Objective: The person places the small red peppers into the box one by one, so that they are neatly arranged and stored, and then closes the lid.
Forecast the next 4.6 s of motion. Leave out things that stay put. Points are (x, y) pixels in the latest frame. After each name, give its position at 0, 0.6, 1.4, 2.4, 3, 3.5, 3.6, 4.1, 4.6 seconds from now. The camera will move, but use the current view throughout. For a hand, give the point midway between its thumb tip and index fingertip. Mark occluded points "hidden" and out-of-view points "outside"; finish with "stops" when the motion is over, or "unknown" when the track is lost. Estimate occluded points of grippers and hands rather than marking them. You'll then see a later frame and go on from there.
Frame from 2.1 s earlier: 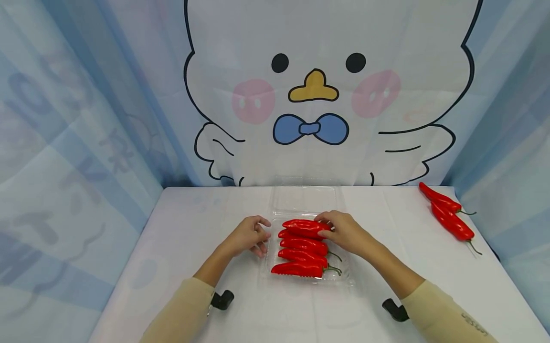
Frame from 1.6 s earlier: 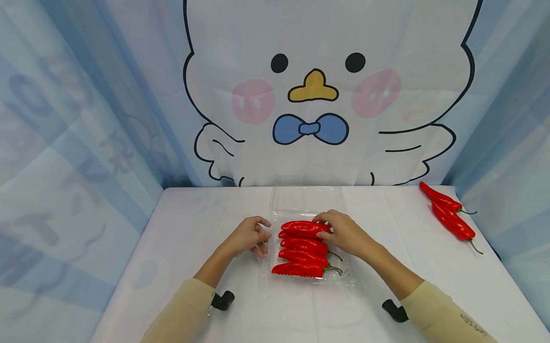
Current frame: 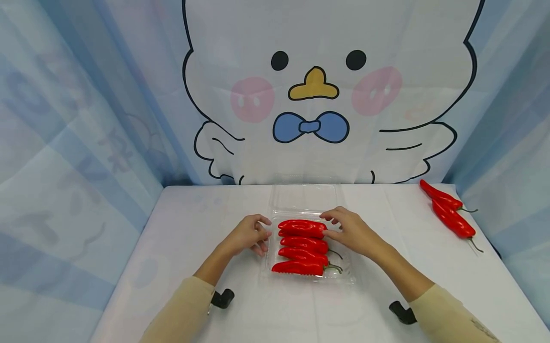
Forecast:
right hand: (323, 225) (341, 223) (397, 210) (452, 213) (460, 221) stops

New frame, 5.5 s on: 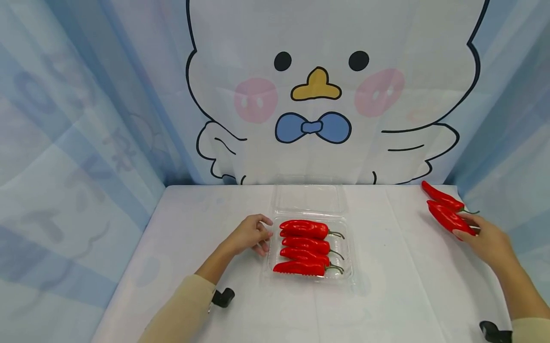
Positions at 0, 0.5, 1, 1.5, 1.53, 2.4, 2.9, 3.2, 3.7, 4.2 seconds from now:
small red pepper: (449, 218) (435, 213) (411, 211) (382, 209) (380, 209) (338, 222) (321, 228) (313, 230) (308, 234) (306, 237)
right hand: (459, 225) (445, 219) (417, 217) (391, 214) (389, 214) (347, 225) (329, 230) (324, 232) (318, 236) (315, 239)

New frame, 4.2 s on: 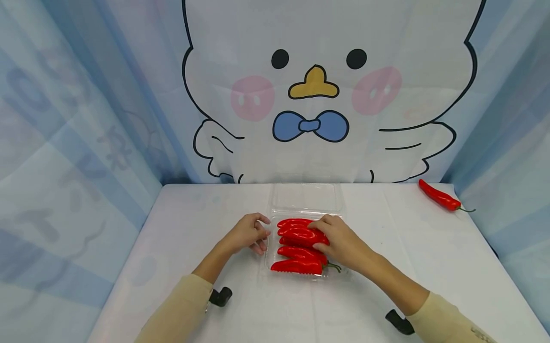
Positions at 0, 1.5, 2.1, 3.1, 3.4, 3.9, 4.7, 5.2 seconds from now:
right hand: (313, 238) (310, 241) (309, 241) (318, 234) (331, 227) (356, 217) (415, 197) (438, 193)

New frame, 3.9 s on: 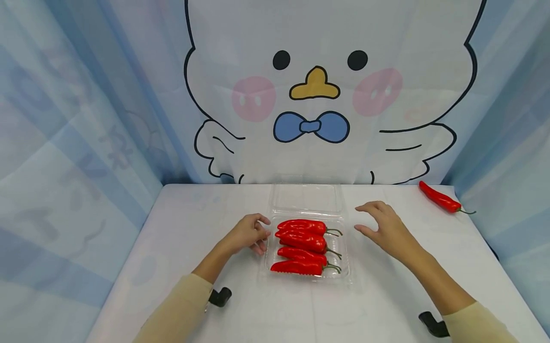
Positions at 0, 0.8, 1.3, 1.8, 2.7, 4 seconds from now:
small red pepper: (441, 198) (441, 198) (439, 197) (438, 197) (434, 200) (429, 205)
right hand: (356, 218) (416, 198) (439, 194) (443, 198) (441, 205) (435, 209)

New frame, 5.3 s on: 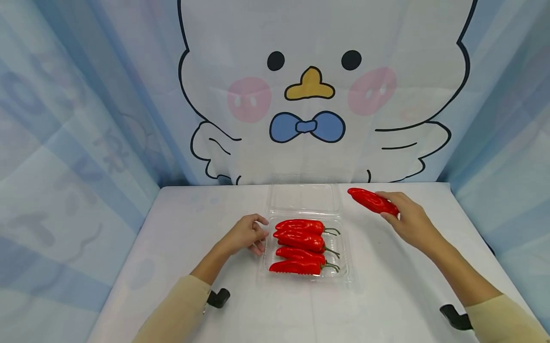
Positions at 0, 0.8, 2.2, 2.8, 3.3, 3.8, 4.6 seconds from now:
small red pepper: (373, 201) (339, 217) (302, 247) (301, 253) stops
right hand: (379, 205) (345, 220) (309, 249) stops

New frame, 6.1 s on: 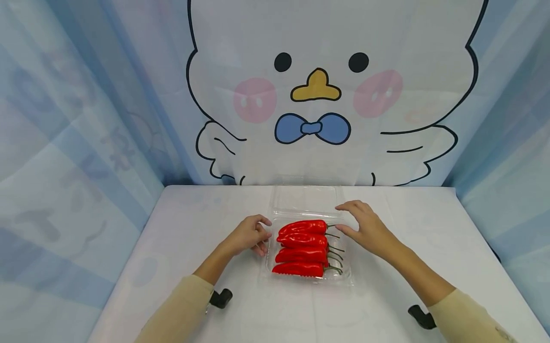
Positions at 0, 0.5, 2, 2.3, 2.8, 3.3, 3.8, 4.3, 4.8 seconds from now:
clear plastic box with hinged lid: (308, 236) (308, 236) (309, 236) (309, 236) (308, 233) (310, 229) (311, 224) stops
left hand: (274, 230) (274, 230) (274, 230) (274, 230) (274, 229) (275, 227) (277, 223) (277, 218) (277, 214)
right hand: (337, 218) (340, 204) (342, 192) (341, 193) (345, 185) (349, 181) (352, 177) (356, 185) (357, 197)

